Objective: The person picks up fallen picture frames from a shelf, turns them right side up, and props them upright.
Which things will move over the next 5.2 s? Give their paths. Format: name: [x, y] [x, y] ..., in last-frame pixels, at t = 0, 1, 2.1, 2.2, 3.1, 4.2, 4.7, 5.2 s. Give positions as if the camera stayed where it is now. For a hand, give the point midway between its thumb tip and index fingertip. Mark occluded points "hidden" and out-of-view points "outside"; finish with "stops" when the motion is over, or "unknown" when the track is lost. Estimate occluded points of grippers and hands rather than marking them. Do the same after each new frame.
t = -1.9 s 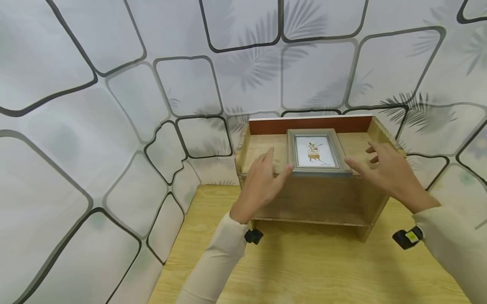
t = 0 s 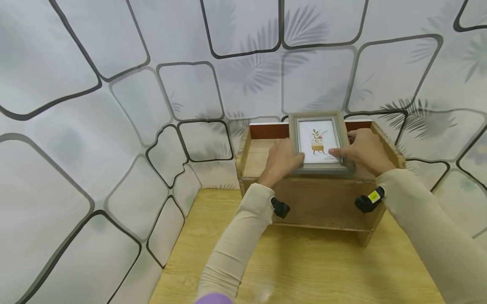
gray picture frame with plant print: [319, 142] [324, 120] [326, 125] [326, 125] [326, 127] [320, 123] [321, 124] [324, 127]
left hand: [296, 156] [301, 132] [296, 131] [296, 131] [297, 136] [307, 142] [313, 144] [310, 144]
right hand: [335, 149] [345, 126] [347, 122] [352, 110] [312, 100] [311, 103] [314, 103] [317, 104]

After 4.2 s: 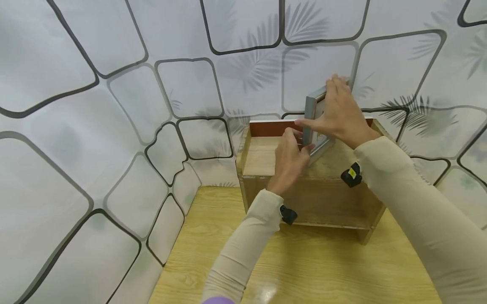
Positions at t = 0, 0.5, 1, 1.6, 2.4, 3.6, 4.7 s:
gray picture frame with plant print: [321, 121] [322, 122] [325, 125] [327, 125] [313, 127] [309, 124] [310, 124]
left hand: [307, 140] [313, 142] [311, 142] [317, 149] [294, 149] [305, 140] [309, 146]
right hand: [312, 101] [315, 101] [318, 102] [317, 102] [298, 105] [305, 73] [304, 82]

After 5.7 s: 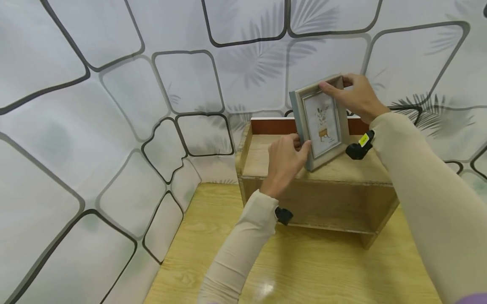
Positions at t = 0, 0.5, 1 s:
left hand: [307, 143] [301, 143] [302, 130]
right hand: [324, 85] [344, 82] [352, 85]

